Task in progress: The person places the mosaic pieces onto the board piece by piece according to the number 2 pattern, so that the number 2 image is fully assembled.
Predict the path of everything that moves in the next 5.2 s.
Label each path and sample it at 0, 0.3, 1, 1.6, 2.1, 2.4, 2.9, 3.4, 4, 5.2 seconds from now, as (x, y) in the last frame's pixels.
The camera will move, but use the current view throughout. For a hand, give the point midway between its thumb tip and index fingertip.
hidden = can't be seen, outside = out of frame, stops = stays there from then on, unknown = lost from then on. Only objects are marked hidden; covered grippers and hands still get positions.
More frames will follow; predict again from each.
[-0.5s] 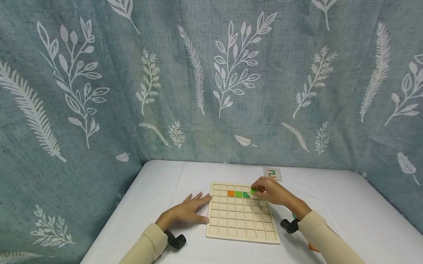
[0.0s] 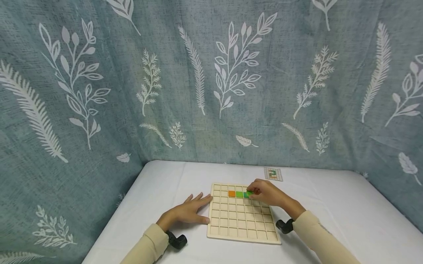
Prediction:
light green square tile: (250, 194) (248, 195) (247, 198) (247, 199) stops
right hand: (252, 192) (249, 194) (249, 196) (249, 197) (249, 199) (249, 200) (250, 200) (250, 200) (257, 194) (294, 206)

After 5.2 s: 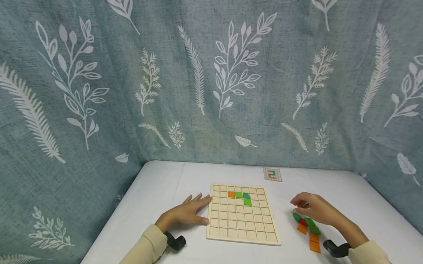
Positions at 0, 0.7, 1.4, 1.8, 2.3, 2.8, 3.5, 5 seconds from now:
dark green quarter-circle tile: (297, 216) (296, 215) (288, 205) (284, 206) (278, 205) (268, 203) (255, 204) (248, 209)
right hand: (293, 206) (295, 216) (288, 206) (283, 206) (278, 203) (269, 201) (258, 201) (250, 206)

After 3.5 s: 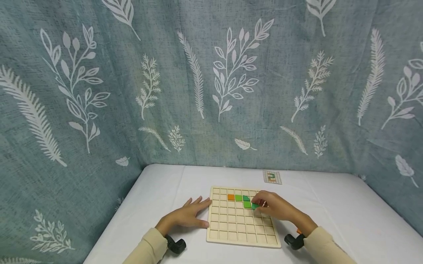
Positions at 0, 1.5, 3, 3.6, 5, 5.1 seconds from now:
dark green quarter-circle tile: (254, 206) (248, 212) stops
right hand: (257, 204) (250, 209) (251, 207) (266, 205) (309, 220) (309, 221)

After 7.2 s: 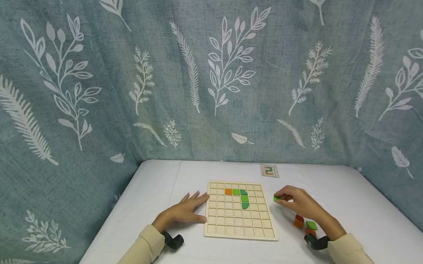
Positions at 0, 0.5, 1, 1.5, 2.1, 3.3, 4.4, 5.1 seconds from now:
light green square tile: (277, 199) (257, 195) (248, 195) (240, 199) (237, 204) stops
right hand: (278, 197) (260, 193) (251, 194) (243, 197) (240, 202) (239, 205) (245, 198) (283, 203)

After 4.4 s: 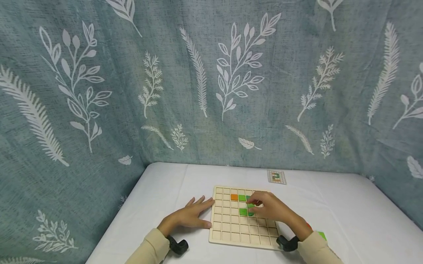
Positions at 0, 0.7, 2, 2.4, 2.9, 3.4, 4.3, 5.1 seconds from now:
red quarter-circle tile: (309, 226) (309, 226) (309, 226) (307, 226) (306, 225) (306, 222) (306, 217) (281, 205)
right hand: (251, 205) (290, 211) (312, 225) (309, 225) (307, 224) (304, 223) (304, 217) (281, 204)

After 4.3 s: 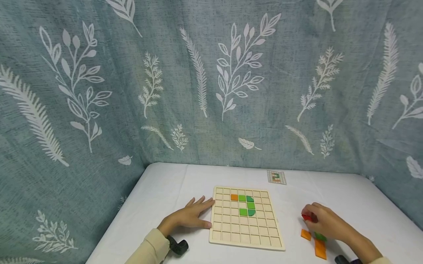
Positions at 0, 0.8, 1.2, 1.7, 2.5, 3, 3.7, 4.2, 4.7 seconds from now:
red quarter-circle tile: (307, 217) (281, 205) (270, 203) (251, 202) (237, 207) (235, 211) stops
right hand: (304, 217) (281, 204) (272, 202) (255, 202) (240, 206) (239, 209) stops

